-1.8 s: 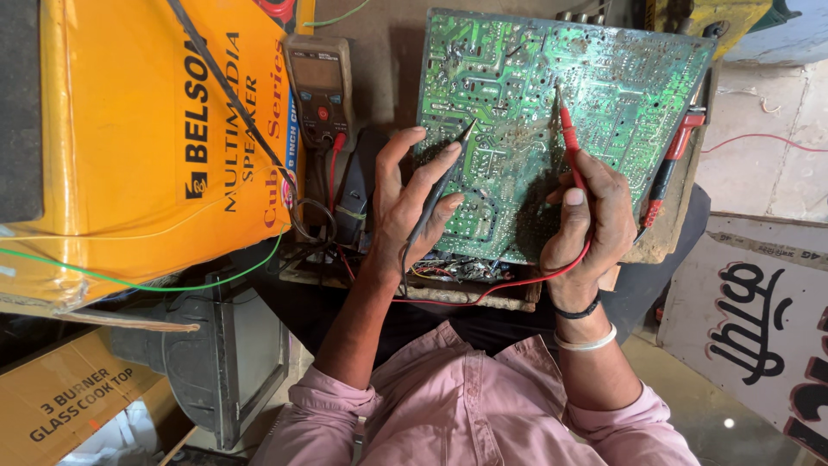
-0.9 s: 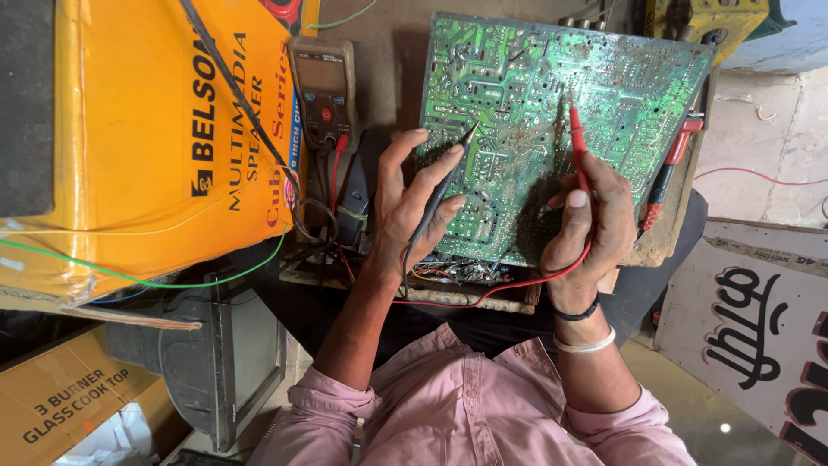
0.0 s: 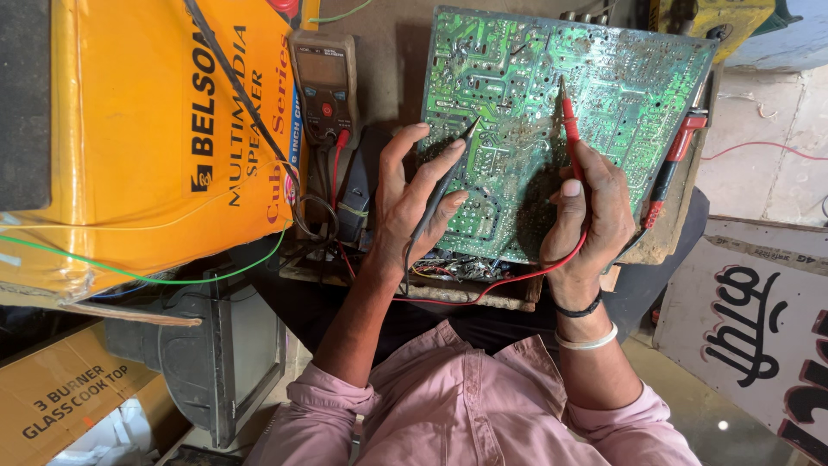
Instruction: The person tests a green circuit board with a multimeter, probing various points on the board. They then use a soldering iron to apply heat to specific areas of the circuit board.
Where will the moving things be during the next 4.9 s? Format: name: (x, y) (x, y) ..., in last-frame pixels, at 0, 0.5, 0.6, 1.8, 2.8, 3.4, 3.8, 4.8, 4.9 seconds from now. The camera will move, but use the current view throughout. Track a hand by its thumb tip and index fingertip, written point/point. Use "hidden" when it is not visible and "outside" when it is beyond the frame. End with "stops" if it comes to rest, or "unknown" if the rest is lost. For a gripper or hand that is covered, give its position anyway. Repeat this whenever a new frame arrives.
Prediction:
red multimeter probe: (572, 131) (575, 152) (573, 152) (554, 165) (526, 177) (524, 176) (523, 176) (458, 222) (423, 245)
right hand: (576, 176)/(578, 145) (592, 191)/(587, 166) (592, 191)/(586, 167) (575, 197)/(568, 179) (551, 205)/(547, 191) (547, 206)/(543, 189) (545, 206)/(540, 191) (476, 255)/(468, 240) (448, 274)/(432, 256)

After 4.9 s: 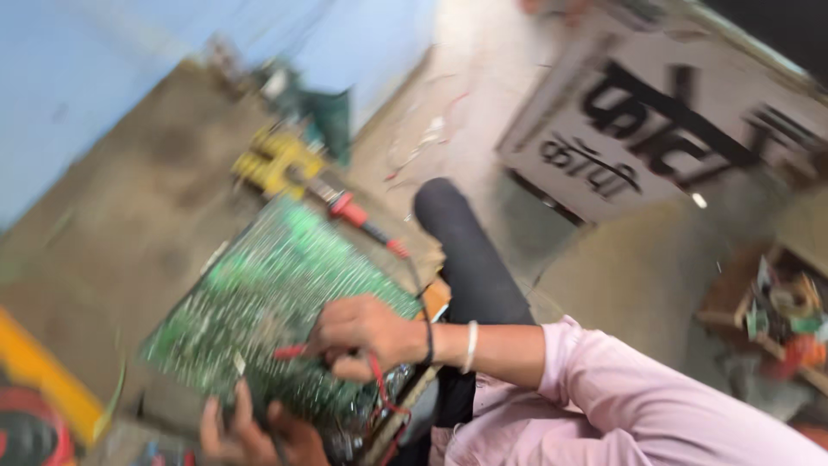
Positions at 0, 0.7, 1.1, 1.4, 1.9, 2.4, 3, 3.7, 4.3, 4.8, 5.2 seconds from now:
red multimeter probe: (300, 351) (300, 322) (333, 279) (401, 230) (469, 260) (505, 258) (452, 276) (448, 284) (441, 283) (444, 283) (447, 269)
black multimeter probe: hidden hidden hidden (335, 252) (309, 273) (297, 287) (299, 284) (298, 287) stops
right hand: (334, 363)/(312, 356) (306, 332)/(291, 328) (345, 303)/(333, 285) (418, 257)/(405, 235) (499, 272)/(496, 263) (531, 262)/(513, 250) (426, 259)/(423, 254) (416, 269)/(420, 265) (411, 271)/(411, 263) (411, 268)/(412, 263) (424, 264)/(418, 250)

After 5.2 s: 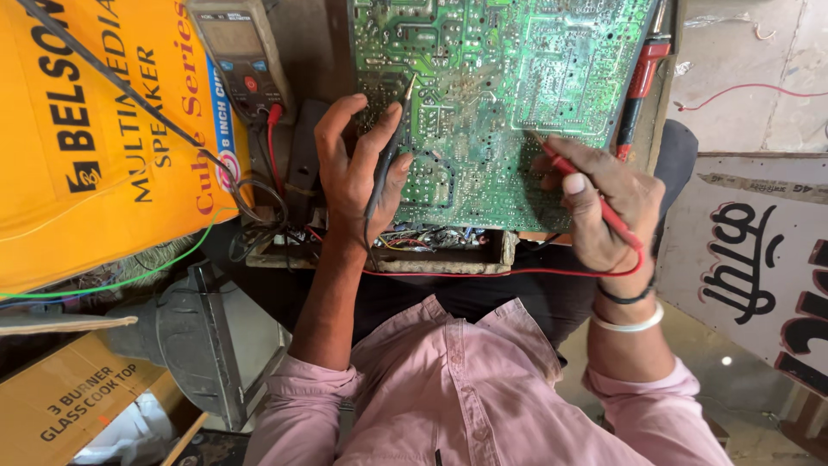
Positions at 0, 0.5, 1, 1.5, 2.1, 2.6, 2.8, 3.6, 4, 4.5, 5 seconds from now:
red multimeter probe: (589, 192) (576, 183) (582, 194) (442, 335) hidden hidden hidden hidden hidden hidden hidden
right hand: (563, 175)/(556, 153) (531, 159)/(535, 156) (539, 162)/(543, 154) (440, 330)/(419, 304) (425, 226)/(431, 205) (423, 227)/(431, 208) (427, 232)/(445, 212) (432, 244)/(431, 221) (426, 244)/(428, 224) (427, 248)/(421, 240) (536, 233)/(537, 234)

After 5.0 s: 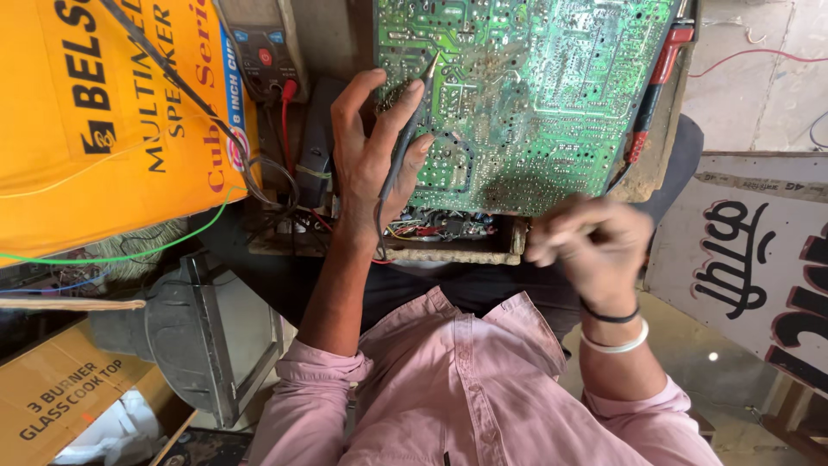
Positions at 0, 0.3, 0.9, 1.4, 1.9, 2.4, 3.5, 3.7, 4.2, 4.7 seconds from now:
small thin metal wire: hidden (630, 194) (614, 164) (607, 134) (580, 124) (555, 129) hidden hidden hidden hidden
right hand: (558, 227)/(558, 228) (624, 211)/(640, 183) (617, 178)/(614, 161) (612, 150)/(617, 135) (592, 134)/(597, 123) (564, 138)/(571, 134) (531, 140)/(536, 140) (536, 137)/(543, 135) (535, 131)/(547, 134) (539, 130)/(543, 126)

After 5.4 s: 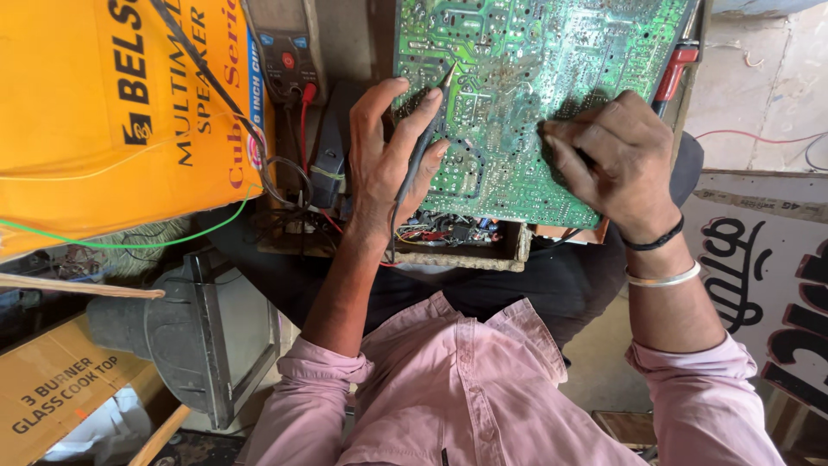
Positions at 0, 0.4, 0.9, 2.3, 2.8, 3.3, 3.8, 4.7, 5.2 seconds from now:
right hand: (551, 138)/(558, 135) (538, 145)/(553, 144) (537, 140)/(547, 133) (538, 142)/(550, 147) (540, 142)/(554, 155) (545, 130)/(559, 145) stops

